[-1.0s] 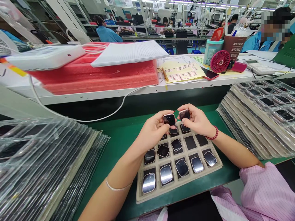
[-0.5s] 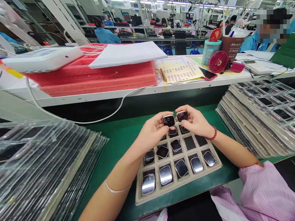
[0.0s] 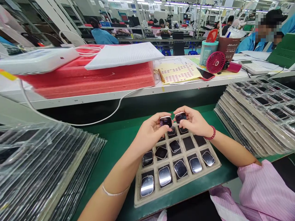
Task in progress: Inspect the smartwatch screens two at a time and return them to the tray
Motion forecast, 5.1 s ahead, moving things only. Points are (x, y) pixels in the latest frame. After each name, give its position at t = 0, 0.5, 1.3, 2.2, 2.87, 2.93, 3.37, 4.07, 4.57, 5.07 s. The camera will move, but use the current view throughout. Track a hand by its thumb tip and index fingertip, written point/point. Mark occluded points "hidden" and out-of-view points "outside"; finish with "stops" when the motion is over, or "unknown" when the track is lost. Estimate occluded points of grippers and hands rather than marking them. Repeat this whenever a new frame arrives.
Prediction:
square smartwatch with black screen: (165, 122) (166, 121) (175, 193) (172, 119) (163, 121) (163, 122) (162, 122) (160, 121) (160, 120) (161, 115)
left hand: (172, 125)/(171, 117) (170, 124)/(171, 115) (158, 215)/(197, 185) (174, 124)/(172, 115) (169, 120)/(169, 115) (169, 119)/(170, 116) unknown
right hand: (180, 123)/(175, 116) (180, 123)/(175, 116) (183, 107)/(175, 106) unknown

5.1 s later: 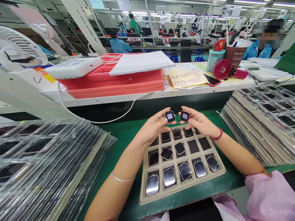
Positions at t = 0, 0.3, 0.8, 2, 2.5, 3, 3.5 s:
square smartwatch with black screen: (170, 117) (172, 120) (171, 123) (173, 123) (194, 149) (191, 151) (191, 151)
square smartwatch with black screen: (185, 115) (185, 119) (183, 121) (185, 123) (206, 145) (203, 149) (203, 149)
square smartwatch with black screen: (152, 184) (152, 184) (152, 184) (152, 184) (152, 184) (154, 185) (176, 135)
square smartwatch with black screen: (169, 176) (169, 176) (169, 176) (169, 176) (169, 176) (176, 182) (188, 131)
left hand: (172, 119)/(172, 109) (172, 120)/(173, 110) (172, 121)/(175, 113) (177, 126)/(176, 117) (191, 146)/(192, 143) (159, 185)/(159, 181) (177, 134)/(180, 125)
right hand: (187, 123)/(180, 109) (187, 121)/(181, 112) (186, 123)/(180, 115) (185, 125)/(179, 119) (206, 145)/(202, 139) (173, 189)/(174, 188) (190, 132)/(185, 124)

